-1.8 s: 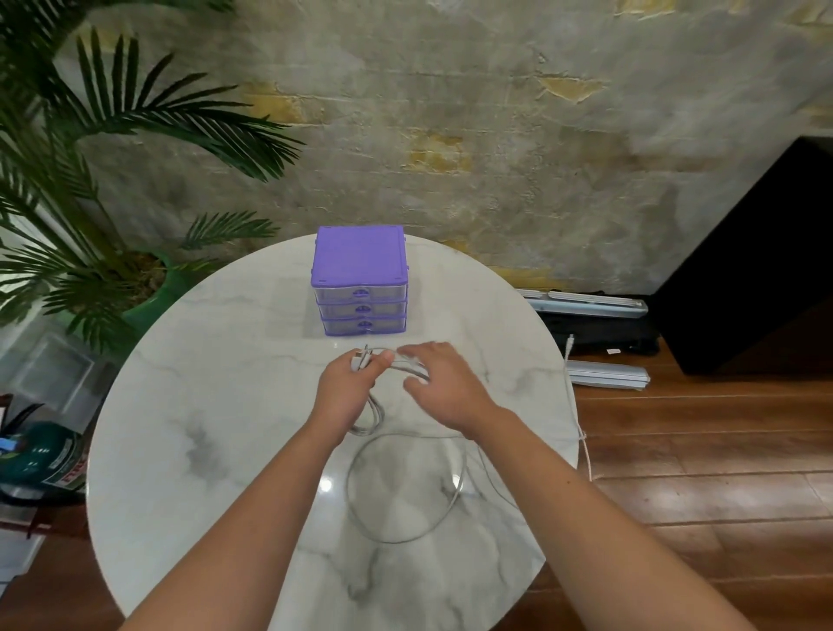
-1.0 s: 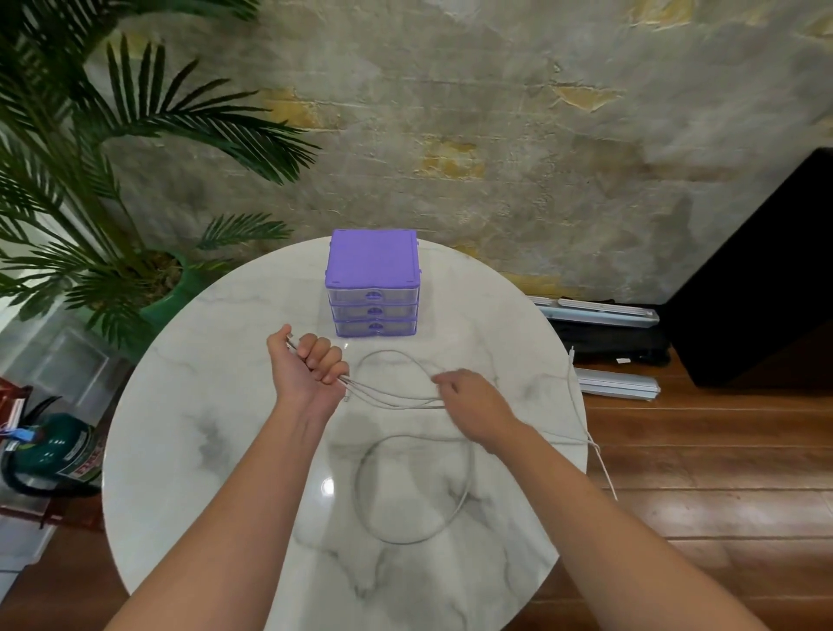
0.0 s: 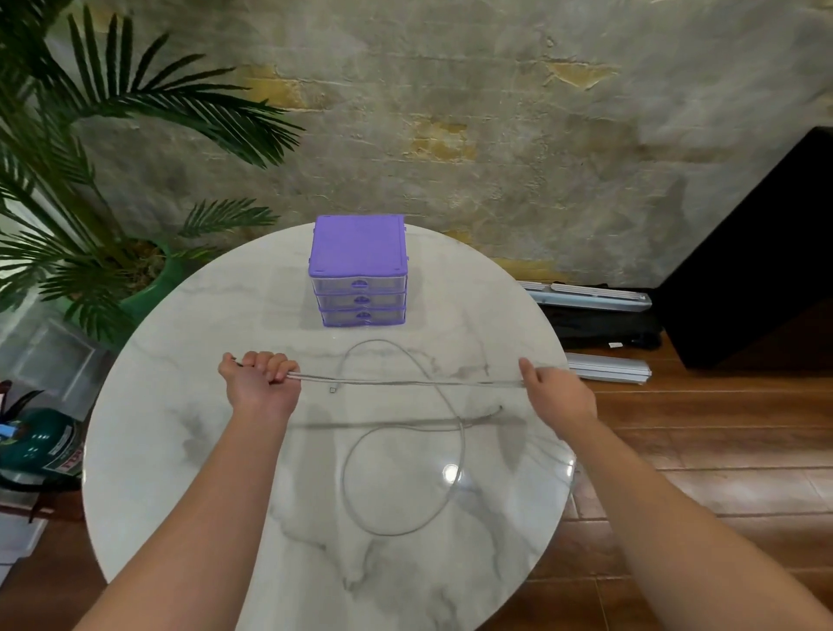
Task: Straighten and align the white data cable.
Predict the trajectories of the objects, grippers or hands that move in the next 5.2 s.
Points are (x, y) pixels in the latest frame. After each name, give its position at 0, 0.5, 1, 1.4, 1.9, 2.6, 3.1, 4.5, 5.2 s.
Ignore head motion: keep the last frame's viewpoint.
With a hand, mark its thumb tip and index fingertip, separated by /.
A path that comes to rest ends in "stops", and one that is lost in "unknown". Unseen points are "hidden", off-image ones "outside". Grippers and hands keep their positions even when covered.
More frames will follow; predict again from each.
bunch of white data cables: (410, 383) (405, 394) (433, 399) (357, 416) (344, 430) (323, 423) (290, 398) (358, 373) (407, 385)
single white data cable: (404, 462) (404, 462) (404, 462) (404, 462) (396, 462) (372, 467) (377, 475) (418, 436) hidden
left hand: (239, 351)/(251, 365) (252, 347)/(258, 363) (216, 333)/(251, 351) (217, 380)/(241, 397) (228, 391)/(242, 408) (232, 381)/(259, 368) (217, 367)/(243, 372) (187, 347)/(207, 353) (382, 345)/(384, 339)
right hand: (526, 358)/(533, 398) (515, 368)/(515, 383) (337, 374)/(362, 401) (380, 398)/(387, 409) (361, 379)/(332, 363) (284, 361)/(288, 374) (270, 382)/(308, 393) (439, 362)/(464, 378) (456, 342)/(469, 384)

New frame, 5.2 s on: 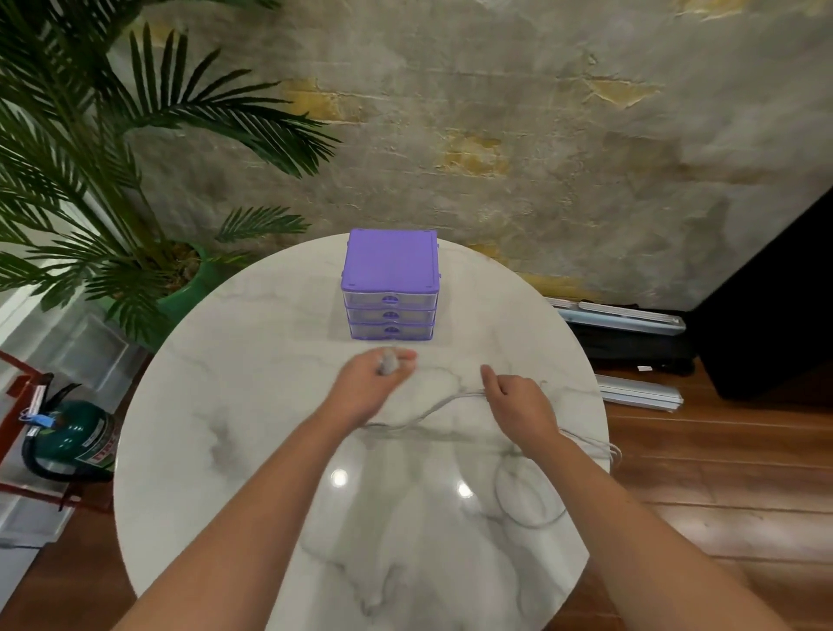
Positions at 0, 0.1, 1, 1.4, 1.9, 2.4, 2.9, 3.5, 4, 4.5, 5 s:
bunch of white data cables: (436, 407) (456, 395) (457, 365) (453, 356) (461, 358) (466, 363) (501, 371) (478, 346) (485, 395) (462, 385) (500, 389)
left hand: (413, 365)/(415, 358) (451, 395)/(448, 388) (389, 339)/(394, 356) (378, 334)/(382, 353) (363, 333)/(371, 349) (383, 328)/(383, 343) (446, 345)/(445, 359) (474, 338)/(466, 351) (342, 295)/(346, 334) (315, 320)/(330, 352) (332, 313)/(340, 346)
right hand: (488, 365)/(499, 409) (476, 363)/(485, 407) (545, 433)/(567, 458) (574, 410)/(605, 440) (599, 410)/(599, 424) (603, 418)/(597, 418) (642, 438)/(632, 436) (496, 330)/(490, 347) (610, 346)/(609, 380) (533, 371)/(524, 379) (404, 345)/(419, 378)

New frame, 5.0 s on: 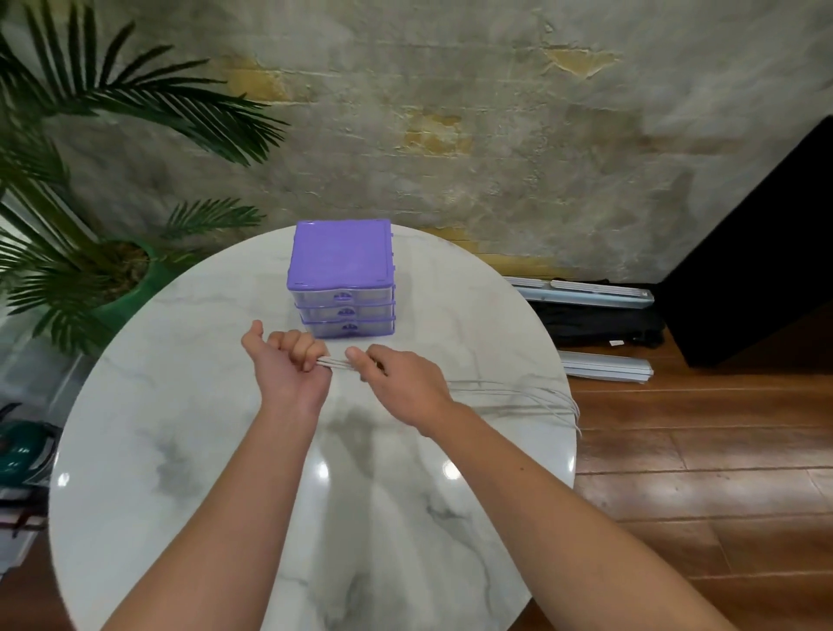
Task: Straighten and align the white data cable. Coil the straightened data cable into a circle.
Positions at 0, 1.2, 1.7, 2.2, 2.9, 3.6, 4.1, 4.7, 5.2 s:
bunch of white data cables: (456, 388) (416, 397) (333, 370) (316, 338) (295, 351) (307, 371) (316, 381) (321, 390) (314, 382)
left hand: (269, 319)/(280, 355) (279, 394)/(246, 424) (201, 344)/(189, 379) (174, 331)/(201, 361) (274, 336)/(279, 371) (279, 341)/(293, 370) (291, 339)/(296, 373) (289, 339)/(286, 376) (285, 328)/(277, 363)
right hand: (350, 349)/(370, 382) (273, 404)/(286, 414) (394, 361)/(412, 399) (380, 359)/(394, 385) (280, 372)/(299, 405) (324, 327)/(313, 327) (305, 339)/(311, 321) (299, 334)/(337, 372) (310, 328)/(312, 366)

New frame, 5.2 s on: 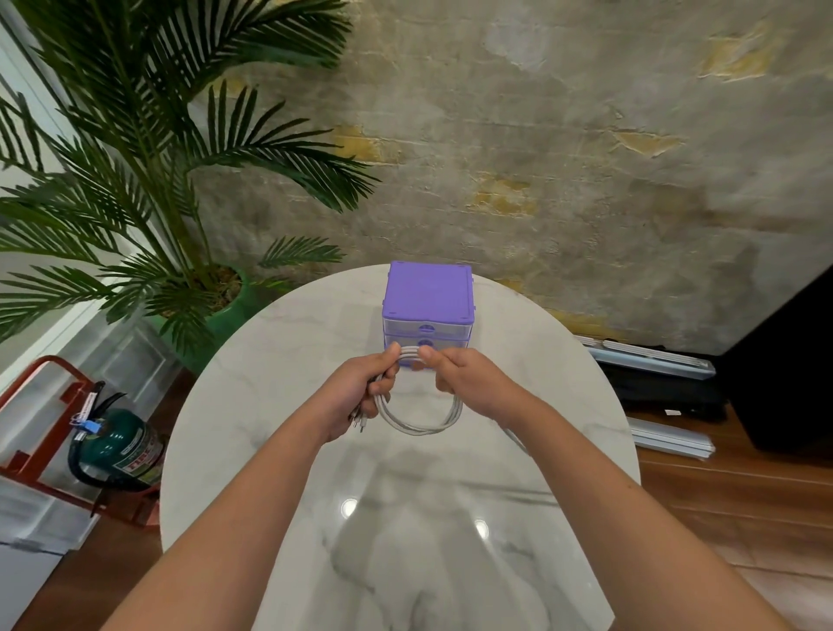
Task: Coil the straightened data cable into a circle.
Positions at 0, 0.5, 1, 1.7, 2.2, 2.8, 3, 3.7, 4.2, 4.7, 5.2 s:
bunch of white data cables: (419, 393) (426, 389) (427, 388) (428, 374) (425, 375) (432, 372) (432, 372) (414, 377) (409, 372) (409, 382) (393, 358)
left hand: (400, 345)/(391, 373) (404, 341)/(407, 374) (402, 330)/(387, 356) (415, 352)/(410, 359) (428, 372)/(411, 371) (426, 356)/(436, 368) (419, 348)/(414, 367) (396, 334)/(391, 379) (388, 324)/(383, 365) (391, 332)/(396, 370) (350, 309)/(356, 349)
right hand: (420, 347)/(420, 379) (424, 350)/(427, 380) (429, 350)/(438, 377) (439, 332)/(445, 363) (426, 337)/(431, 368) (441, 327)/(445, 355) (442, 329)/(447, 355) (427, 334)/(422, 365) (414, 345)/(404, 320) (417, 351)/(402, 338) (445, 362)/(426, 365)

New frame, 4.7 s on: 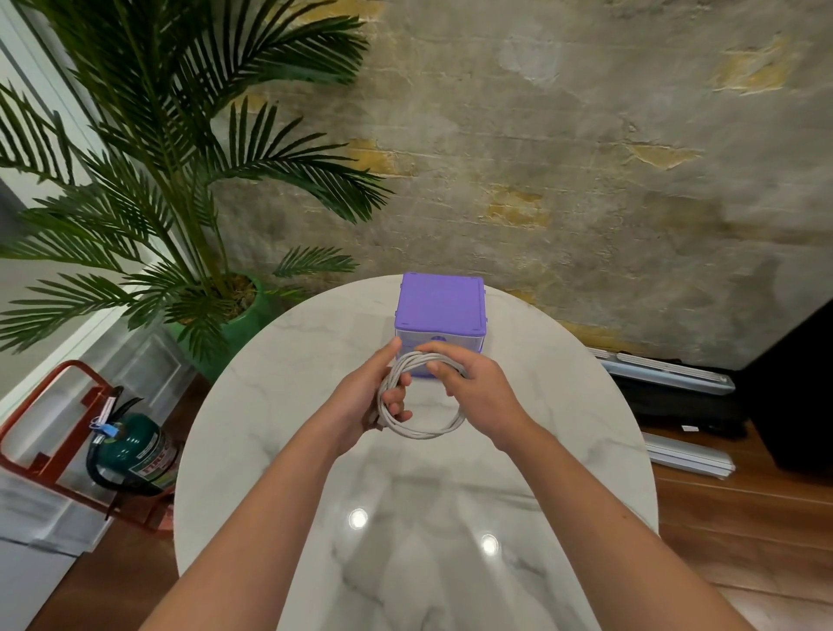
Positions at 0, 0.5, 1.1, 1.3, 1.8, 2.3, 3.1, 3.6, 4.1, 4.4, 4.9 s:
bunch of white data cables: (422, 394) (405, 370) (398, 355) (406, 354) (409, 352) (405, 356) (400, 361) (399, 376) (402, 366) (395, 358) (379, 333)
left hand: (404, 344)/(408, 382) (364, 321)/(370, 360) (347, 322)/(364, 351) (363, 317)/(374, 350) (364, 322)/(387, 353) (374, 332)/(387, 358) (361, 328)/(365, 361) (350, 323)/(342, 355) (327, 304)/(336, 338) (324, 298)/(332, 333) (303, 291)/(326, 325)
right hand: (429, 363)/(415, 350) (457, 375)/(438, 377) (437, 380)/(436, 385) (436, 347)/(414, 377) (414, 361)/(426, 358) (394, 386)/(410, 376) (387, 360)/(381, 372) (420, 356)/(432, 369) (448, 351)/(465, 375) (470, 363)/(481, 380) (459, 387)/(487, 414)

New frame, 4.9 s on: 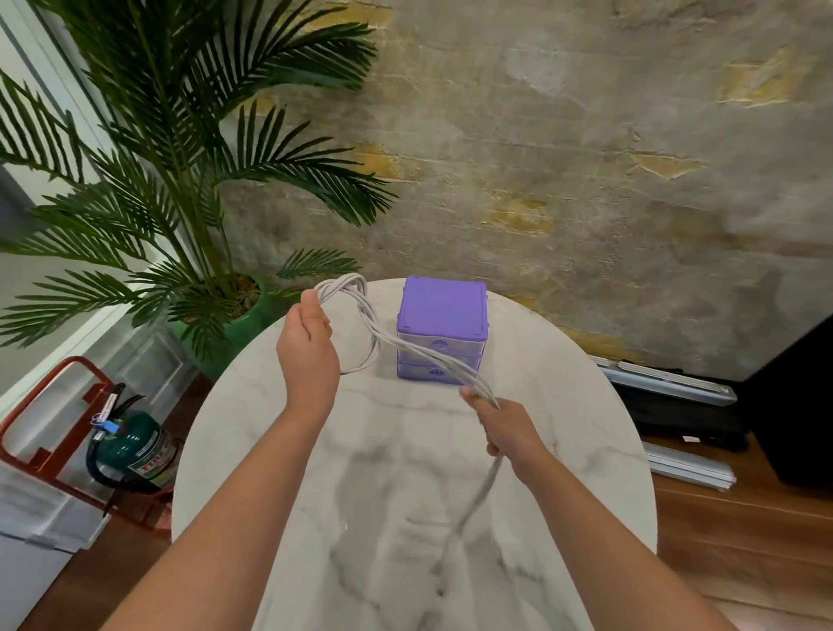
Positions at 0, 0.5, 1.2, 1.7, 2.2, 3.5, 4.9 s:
bunch of white data cables: (381, 336) (381, 351) (381, 350) (386, 353) (387, 369) (422, 401) (412, 359)
left hand: (307, 292)/(329, 326) (355, 312)/(351, 349) (347, 308)/(348, 346) (349, 335)/(353, 366) (354, 327)/(369, 356) (430, 354)/(415, 376) (381, 320)/(395, 334)
right hand: (460, 391)/(487, 418) (388, 364)/(401, 396) (376, 371)/(388, 390) (417, 358)/(419, 377) (414, 362)/(423, 389) (433, 313)/(472, 361) (419, 356)/(399, 373)

